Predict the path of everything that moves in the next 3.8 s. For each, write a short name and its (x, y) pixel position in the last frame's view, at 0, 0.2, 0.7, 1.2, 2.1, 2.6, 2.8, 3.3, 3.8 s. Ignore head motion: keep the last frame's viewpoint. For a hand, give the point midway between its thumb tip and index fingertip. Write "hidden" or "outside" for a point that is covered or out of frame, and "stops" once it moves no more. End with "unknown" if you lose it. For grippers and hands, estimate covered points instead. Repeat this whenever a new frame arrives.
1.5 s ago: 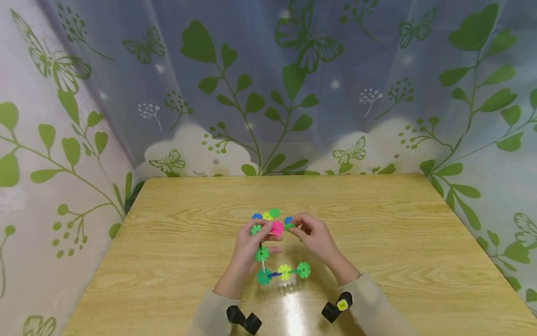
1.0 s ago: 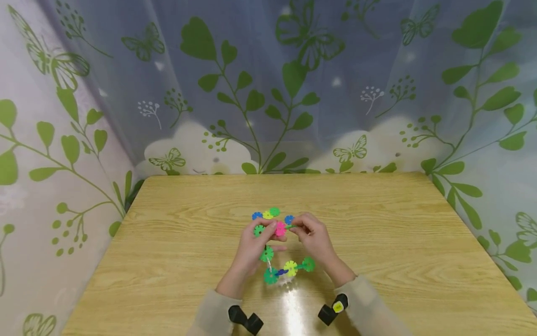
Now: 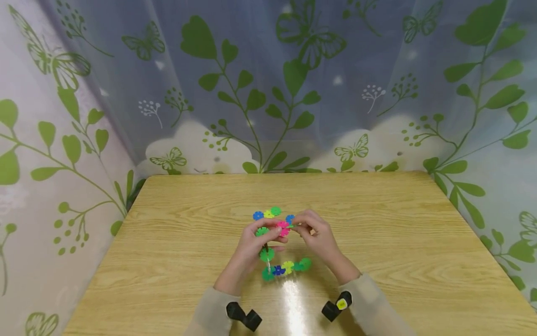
green snowflake block: (291, 227) (290, 228) (289, 230) (288, 231) (275, 230) stops
right hand: (292, 223) (292, 225) (290, 227) (289, 227) (295, 215) (291, 213) (290, 213) (293, 212) (296, 212)

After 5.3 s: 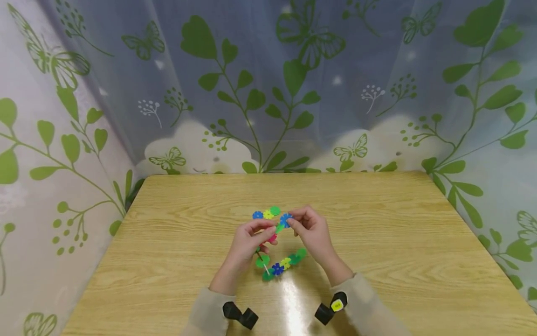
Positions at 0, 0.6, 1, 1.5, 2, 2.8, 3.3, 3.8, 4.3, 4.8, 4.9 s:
blue snowflake block: (286, 220) (284, 226) (285, 227) (285, 226) (287, 223) (279, 222) (266, 216) (262, 214) stops
green snowflake block: (275, 211) (275, 211) (275, 211) (275, 211) (275, 211) (275, 211) (275, 211) (275, 211) (274, 213) (290, 208) (292, 206)
left hand: (276, 224) (276, 226) (278, 227) (279, 226) (277, 224) (277, 224) (265, 217) (262, 216) (257, 211) stops
right hand: (288, 215) (287, 222) (288, 224) (287, 224) (288, 218) (284, 218) (294, 209) (284, 205) (271, 211) (289, 202) (292, 199)

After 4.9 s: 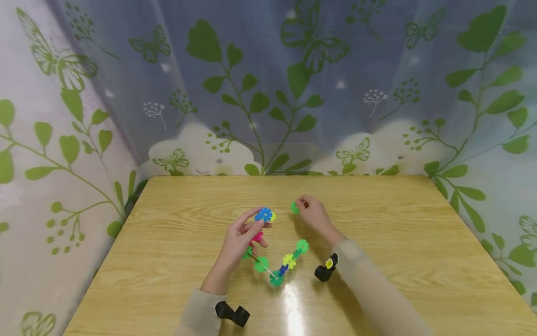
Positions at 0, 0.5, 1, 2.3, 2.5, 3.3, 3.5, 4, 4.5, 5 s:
blue snowflake block: (265, 216) (266, 213) (268, 214) (268, 219) (268, 220) (265, 219) (262, 219) (254, 223) (246, 221) (243, 223)
green snowflake block: (294, 208) (283, 214) (280, 216) (280, 222) (279, 223) (278, 223) (276, 224) (269, 228) (261, 224) (260, 226)
right hand: (294, 201) (284, 213) (282, 217) (280, 221) (278, 222) (276, 222) (274, 222) (272, 224) (279, 218) (281, 209)

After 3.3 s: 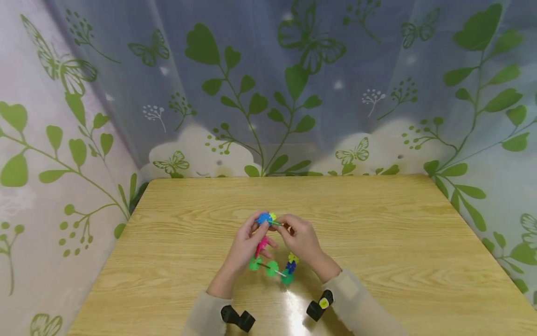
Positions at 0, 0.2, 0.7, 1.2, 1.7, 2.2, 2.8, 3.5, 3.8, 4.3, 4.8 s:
multicolored snowflake block frame: (274, 255) (271, 254) (268, 254) (264, 251) (263, 252) (262, 253) (263, 253) (267, 253) (268, 253) stops
blue snowflake block: (264, 219) (262, 220) (254, 224) (246, 222) (243, 224) (245, 225) (245, 226) (247, 225) stops
green snowflake block: (277, 224) (274, 225) (268, 228) (260, 225) (258, 227) (259, 229) (260, 230) (261, 229) (263, 229) stops
yellow snowflake block: (273, 217) (273, 217) (273, 217) (273, 217) (273, 217) (273, 217) (273, 214) (282, 209) (284, 211) (278, 220) (276, 223)
left hand: (269, 214) (269, 215) (268, 216) (259, 214) (256, 215) (257, 219) (257, 220) (260, 219) stops
right hand: (275, 222) (273, 223) (271, 224) (279, 219) (281, 210) (272, 211) (273, 213) (281, 206) (283, 206) (277, 214) (274, 220)

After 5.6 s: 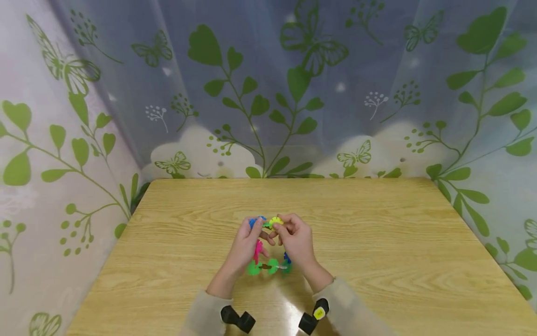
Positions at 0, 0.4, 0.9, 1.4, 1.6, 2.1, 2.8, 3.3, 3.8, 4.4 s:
multicolored snowflake block frame: (272, 250) (272, 251) (268, 251) (264, 251) (261, 251) (258, 250) (249, 247) (248, 248) (249, 249) (254, 252)
blue snowflake block: (253, 223) (254, 223) (250, 225) (246, 226) (243, 225) (239, 225) (229, 223) (226, 224) (229, 225) (235, 226)
green snowflake block: (267, 226) (268, 227) (264, 226) (259, 227) (257, 226) (252, 226) (242, 224) (240, 224) (242, 225) hidden
yellow snowflake block: (275, 223) (275, 224) (273, 223) (268, 227) (266, 226) (262, 225) (252, 223) (248, 224) (250, 225) (257, 226)
blue snowflake block: (263, 219) (263, 219) (263, 219) (263, 219) (263, 219) (263, 219) (263, 219) (261, 221) (269, 216) (279, 212)
left hand: (265, 217) (266, 219) (263, 218) (259, 220) (256, 219) (253, 219) (243, 217) (240, 217) (243, 219) (250, 221)
right hand: (274, 219) (274, 220) (271, 220) (273, 220) (275, 218) (281, 210) (264, 209) (261, 218) (271, 210) (281, 208)

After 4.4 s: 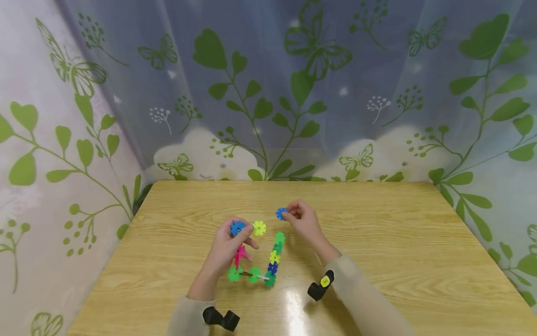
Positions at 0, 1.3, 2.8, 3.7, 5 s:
multicolored snowflake block frame: (256, 254) (264, 258) (266, 254) (267, 247) (273, 252)
blue snowflake block: (237, 228) (243, 231) (242, 229) (240, 225) (248, 231)
blue snowflake block: (282, 214) (277, 231) (275, 228) (271, 219) (280, 228)
left hand: (252, 223) (258, 223) (257, 222) (254, 216) (268, 223)
right hand: (284, 210) (281, 227) (292, 222) stops

